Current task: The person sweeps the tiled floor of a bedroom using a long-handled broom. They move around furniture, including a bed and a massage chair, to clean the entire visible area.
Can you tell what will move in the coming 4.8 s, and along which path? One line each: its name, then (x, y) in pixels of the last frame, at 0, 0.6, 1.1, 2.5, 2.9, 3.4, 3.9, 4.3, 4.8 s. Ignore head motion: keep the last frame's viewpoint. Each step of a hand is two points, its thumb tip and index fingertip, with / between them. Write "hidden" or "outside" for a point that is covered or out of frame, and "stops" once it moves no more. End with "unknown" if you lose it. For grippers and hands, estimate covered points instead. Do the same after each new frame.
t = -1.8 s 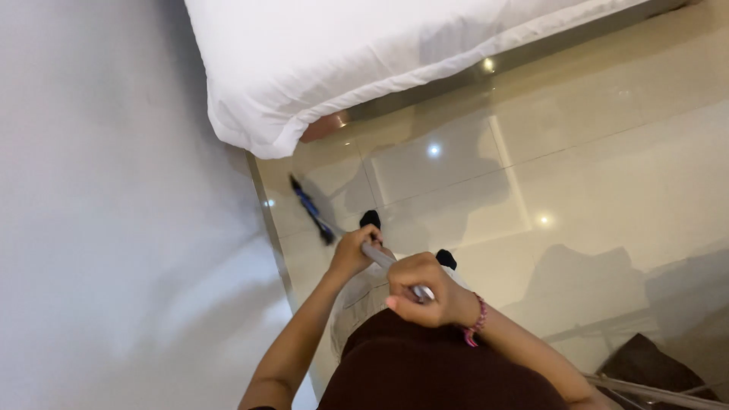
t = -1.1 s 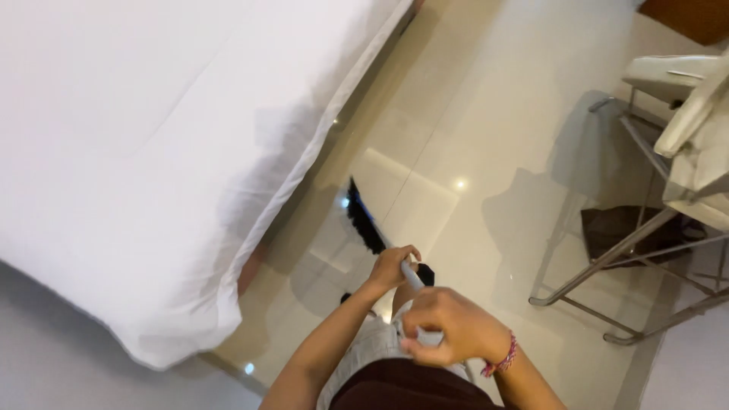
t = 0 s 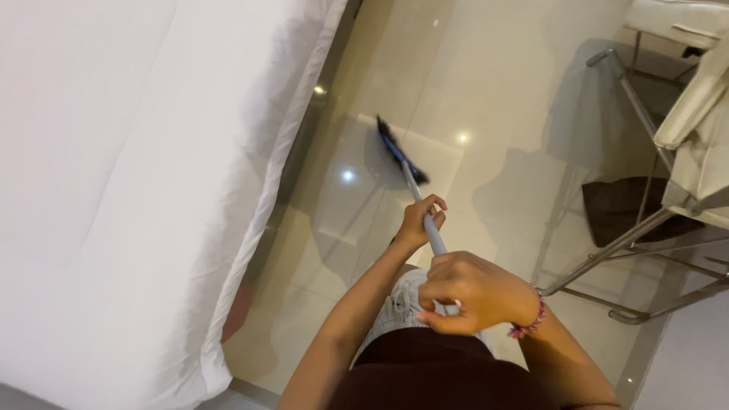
long-handled broom with blue head: (419, 205) (371, 260) (476, 128) (446, 4) (491, 42) (597, 143) (597, 193) (587, 103) (717, 163)
left hand: (441, 216)/(444, 213) (398, 283)/(398, 268) (483, 170)/(487, 159) (463, 90)/(455, 83) (480, 101)/(477, 96) (573, 226)/(570, 211) (530, 232)/(534, 223) (528, 153)/(539, 147) (631, 210)/(645, 208)
right hand: (421, 316)/(439, 312) (435, 263)/(464, 255) (474, 202)/(504, 207) outside (488, 50)/(514, 53) (708, 281)/(716, 322) (634, 141)/(625, 180) (617, 167)/(599, 193) outside

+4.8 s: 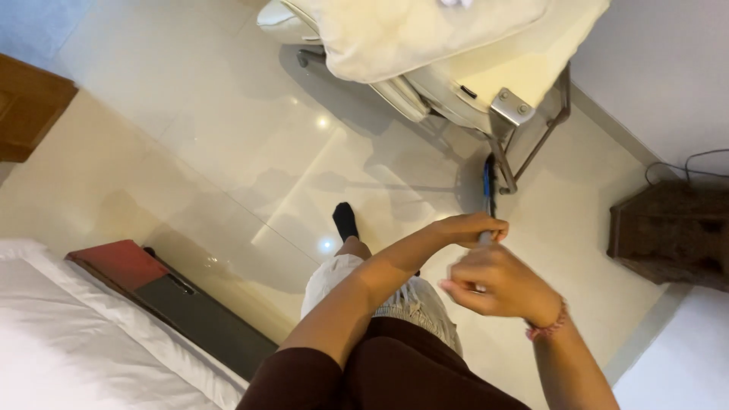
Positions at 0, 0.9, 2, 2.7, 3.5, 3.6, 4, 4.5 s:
long-handled broom with blue head: (487, 222) (363, 141) (313, 57) (201, 12) (112, 95) (57, 118) (139, 168) outside
left hand: (492, 247)/(496, 240) (398, 183)/(394, 171) (357, 111)/(353, 106) (306, 66)/(307, 61) (147, 57)/(131, 55) (148, 89)/(131, 94) (196, 134)/(190, 140) outside
right hand: (445, 285)/(474, 298) (329, 192)/(357, 213) (287, 63)/(304, 67) outside unknown

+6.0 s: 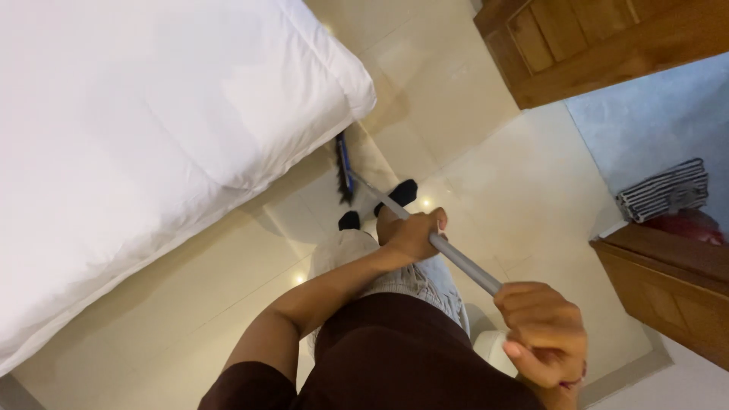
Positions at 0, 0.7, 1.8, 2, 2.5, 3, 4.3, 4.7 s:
long-handled broom with blue head: (404, 215) (523, 149) (543, 5) outside outside outside hidden outside
left hand: (440, 238)/(438, 229) (558, 194)/(561, 182) (528, 100)/(524, 91) (494, 83)/(501, 65) (504, 42)/(511, 32) outside unknown
right hand: (500, 351)/(532, 358) (671, 318)/(668, 337) (615, 81)/(652, 129) outside/(661, 30) outside outside unknown

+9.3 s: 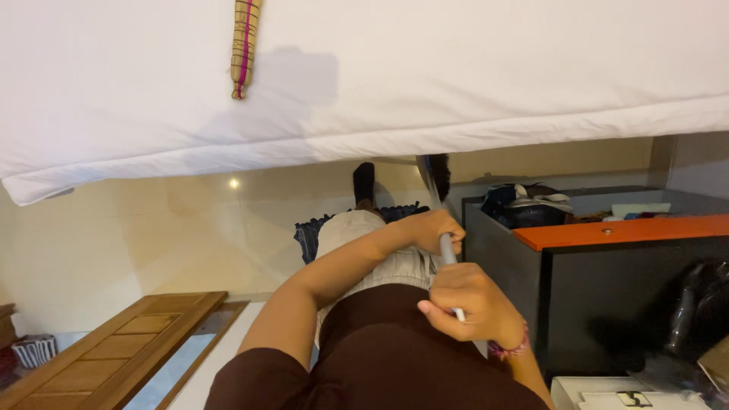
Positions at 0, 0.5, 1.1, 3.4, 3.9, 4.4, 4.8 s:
long-handled broom with blue head: (440, 222) (423, 216) (480, 287) (490, 157) (489, 156) (500, 164) (490, 164)
left hand: (457, 251)/(439, 243) (424, 251)/(411, 239) (439, 331)/(442, 323) (507, 174)/(500, 129) (502, 169)/(488, 171) (503, 180)/(498, 176) (491, 178)/(484, 175)
right hand: (423, 305)/(455, 317) (410, 296)/(449, 316) (430, 371)/(461, 409) (529, 174)/(544, 182) (560, 146)/(555, 166) (573, 158)/(563, 176) (543, 158)/(549, 176)

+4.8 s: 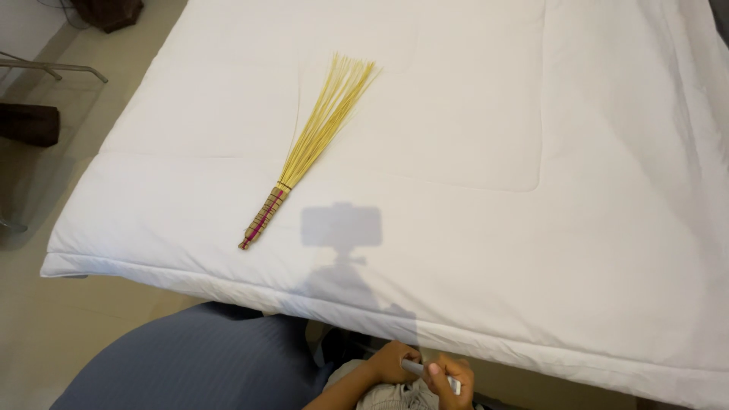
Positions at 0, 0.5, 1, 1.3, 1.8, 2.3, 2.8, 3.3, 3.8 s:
long-handled broom with blue head: (404, 363) (409, 368) (414, 372) (418, 375) (418, 375) (416, 381) (415, 384) (417, 382) (394, 389)
left hand: (413, 379)/(408, 374) (416, 381)/(411, 376) (416, 384)/(417, 378) (410, 377)/(408, 374) (412, 374)/(411, 373) (412, 381)/(404, 377) (408, 381)/(399, 376) (413, 385)/(406, 379) (406, 388)/(398, 389)
right hand: (432, 368)/(437, 387) (435, 373)/(439, 391) (430, 372)/(435, 396) (426, 369)/(434, 398) (423, 367)/(428, 392) (421, 376)/(430, 400) (420, 382)/(430, 406) (426, 383)/(431, 403) outside

